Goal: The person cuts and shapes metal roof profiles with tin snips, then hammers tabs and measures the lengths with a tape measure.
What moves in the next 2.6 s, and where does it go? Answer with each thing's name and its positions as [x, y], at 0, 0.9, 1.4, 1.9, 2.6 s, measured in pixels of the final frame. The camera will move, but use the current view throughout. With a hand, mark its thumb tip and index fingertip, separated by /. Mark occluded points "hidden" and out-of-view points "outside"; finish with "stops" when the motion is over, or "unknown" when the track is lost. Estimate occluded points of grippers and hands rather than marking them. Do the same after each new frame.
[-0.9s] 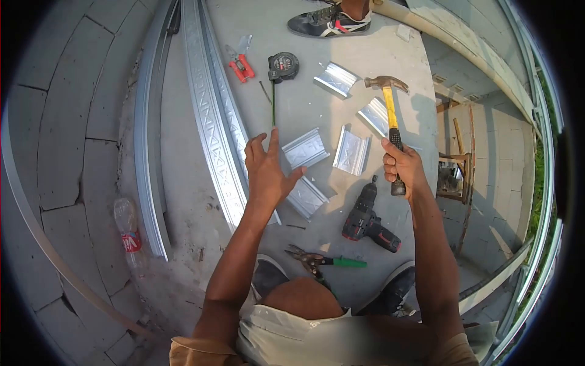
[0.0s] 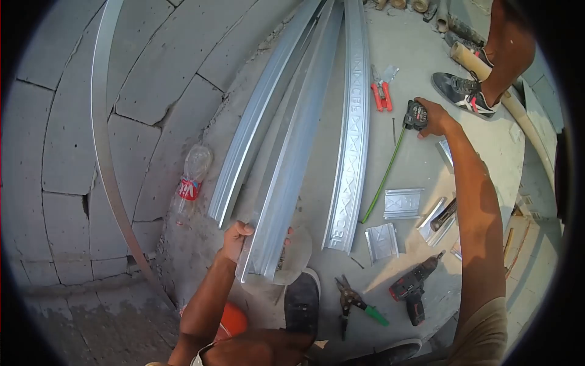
black tape measure with green blade: [416, 115] hidden [457, 352] [289, 262] [277, 185]
long silver metal roof profile: [297, 137] [319, 200] [266, 180] [255, 198] [255, 198]
left hand: [247, 232]/[286, 216] [290, 292]/[328, 280] [249, 252]/[258, 249] [231, 264]/[245, 261] [248, 266]/[253, 256]

